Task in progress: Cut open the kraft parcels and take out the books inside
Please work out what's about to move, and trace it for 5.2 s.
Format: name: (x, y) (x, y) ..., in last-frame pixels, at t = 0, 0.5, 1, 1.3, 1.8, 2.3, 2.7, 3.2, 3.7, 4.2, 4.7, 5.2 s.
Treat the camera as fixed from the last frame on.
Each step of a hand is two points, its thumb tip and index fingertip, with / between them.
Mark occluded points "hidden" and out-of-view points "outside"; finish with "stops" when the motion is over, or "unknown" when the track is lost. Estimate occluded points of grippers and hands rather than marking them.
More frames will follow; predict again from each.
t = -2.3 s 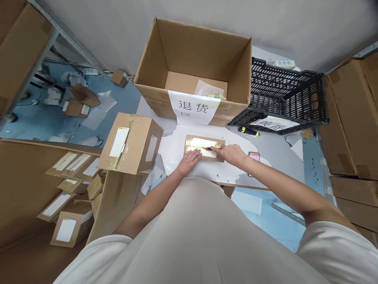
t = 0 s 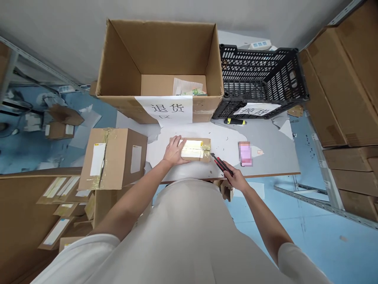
small kraft parcel: (194, 149) (195, 149) (190, 154) (189, 155) (187, 155) (191, 155) (191, 154) (190, 154) (191, 154) (187, 155) stops
red and black utility knife: (222, 165) (226, 169) (201, 155) (207, 174) (213, 152) (218, 162) (218, 159) (221, 162) (229, 161) (219, 157) (204, 171) (204, 171)
left hand: (189, 162)/(186, 140) (193, 162)/(183, 140) (185, 172)/(178, 158) (184, 148)/(176, 133) (177, 161)/(165, 156) (188, 168)/(183, 144) (189, 167)/(183, 144) (188, 167)/(182, 144) (190, 167)/(182, 144) (182, 175)/(184, 163) (184, 178)/(185, 163) (182, 182)/(184, 164)
right hand: (223, 172)/(222, 162) (227, 167)/(225, 162) (206, 152)/(205, 149) (210, 168)/(209, 167) (217, 149)/(214, 147) (218, 165)/(219, 155) (219, 163)/(219, 153) (225, 169)/(219, 159) (230, 165)/(232, 156) (219, 158)/(222, 150) (193, 155)/(190, 144) (193, 141)/(196, 140)

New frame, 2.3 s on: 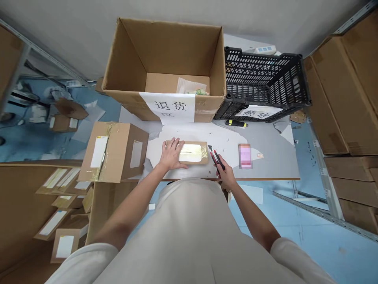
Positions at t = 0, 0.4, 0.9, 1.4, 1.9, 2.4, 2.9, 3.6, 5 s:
red and black utility knife: (217, 160) (217, 158) (220, 161) (228, 160) (219, 156) (209, 165) stops
left hand: (187, 166)/(184, 142) (188, 166)/(184, 142) (188, 165)/(183, 142) (189, 165)/(183, 142) (181, 173)/(184, 161) (183, 176)/(184, 161) (180, 180)/(184, 162) (171, 163)/(175, 145) (184, 168)/(171, 145)
right hand: (217, 165)/(219, 155) (219, 163)/(219, 154) (224, 170)/(219, 159) (230, 166)/(232, 157) (218, 159)/(222, 151) (193, 154)/(191, 142) (194, 140)/(197, 139) (199, 167)/(198, 162) (191, 157)/(188, 142)

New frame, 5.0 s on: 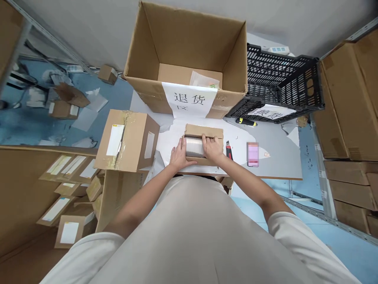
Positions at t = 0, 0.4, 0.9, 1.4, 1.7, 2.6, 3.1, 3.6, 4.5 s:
small kraft parcel: (204, 146) (205, 144) (192, 144) (199, 151) (205, 156) stops
black 365 book: hidden (198, 150) (226, 139) (170, 145) (130, 139) (213, 119) (207, 135) (211, 147) (219, 144)
white foam wrapping sheet: (195, 146) (195, 142) (243, 141) (213, 133) (169, 119) (159, 142) (162, 138) stops
left hand: (196, 161)/(185, 138) (196, 160)/(184, 137) (192, 152)/(186, 132) (158, 155)/(171, 142) (126, 153)/(133, 138) (179, 143)/(171, 128) (184, 148)/(187, 141) (193, 148)/(205, 148) (191, 152)/(196, 153)
right hand: (204, 151)/(202, 136) (210, 147)/(206, 143) (235, 143)/(234, 135) (194, 133)/(195, 122) (194, 134)/(203, 111) (221, 131)/(221, 122) (239, 106)/(230, 109) (227, 120)/(221, 110) (238, 121)/(232, 94)

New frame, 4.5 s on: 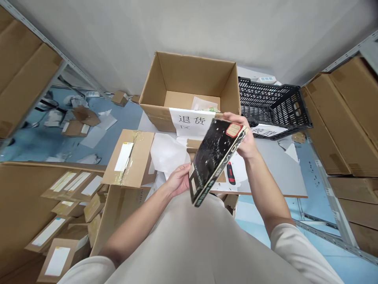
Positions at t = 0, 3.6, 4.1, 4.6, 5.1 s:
small kraft parcel: (206, 162) (277, 249) (269, 274) (265, 230) hidden
black 365 book: (217, 159) hidden hidden hidden (208, 108)
white foam wrapping sheet: (168, 155) hidden (271, 234) (256, 221) hidden
right hand: (231, 141)/(226, 119) outside outside (277, 244)/(277, 237) (180, 156)/(180, 144)

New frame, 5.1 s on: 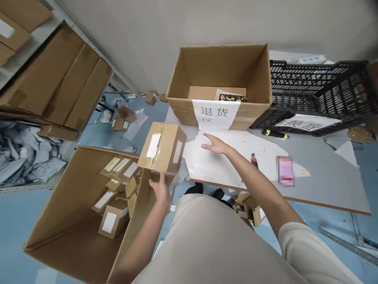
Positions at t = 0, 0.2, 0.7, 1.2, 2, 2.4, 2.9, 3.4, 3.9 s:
larger kraft parcel with yellow tape: (162, 148) (155, 142) (165, 135) (227, 153) (227, 156) (226, 152) (223, 150) (222, 149) (223, 153)
left hand: (165, 171)/(155, 169) (159, 164)/(151, 164) (164, 162)/(159, 156) (206, 156)/(204, 146) (209, 173)/(206, 162) (204, 164)/(202, 157) (204, 152)/(202, 148) (197, 165)/(197, 156) (199, 166)/(198, 160)
right hand: (201, 146)/(202, 135) (172, 131)/(174, 124) (194, 136)/(195, 131) (246, 177)/(252, 169) (242, 177)/(246, 168) (247, 170)/(247, 165) (248, 152)/(243, 155) (245, 171)/(244, 163) (248, 170)/(246, 167)

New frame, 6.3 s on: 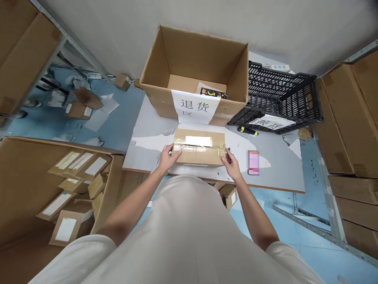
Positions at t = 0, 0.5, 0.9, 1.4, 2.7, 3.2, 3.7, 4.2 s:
red and black utility knife: (229, 157) (229, 157) (230, 158) (201, 137) (243, 160) (238, 158) (236, 174) (227, 169)
left hand: (181, 153)/(177, 144) (181, 147)/(176, 139) (194, 160)/(194, 149) (195, 161)/(194, 149) (195, 164)/(194, 145) (194, 162)/(192, 137) (194, 163)/(191, 136) (186, 132)/(183, 123)
right hand: (223, 158)/(226, 148) (228, 158)/(230, 152) (227, 166)/(232, 159) (213, 146)/(207, 133) (245, 167)/(247, 157) (238, 165)/(237, 156) (238, 178)/(236, 168) (228, 171)/(227, 169)

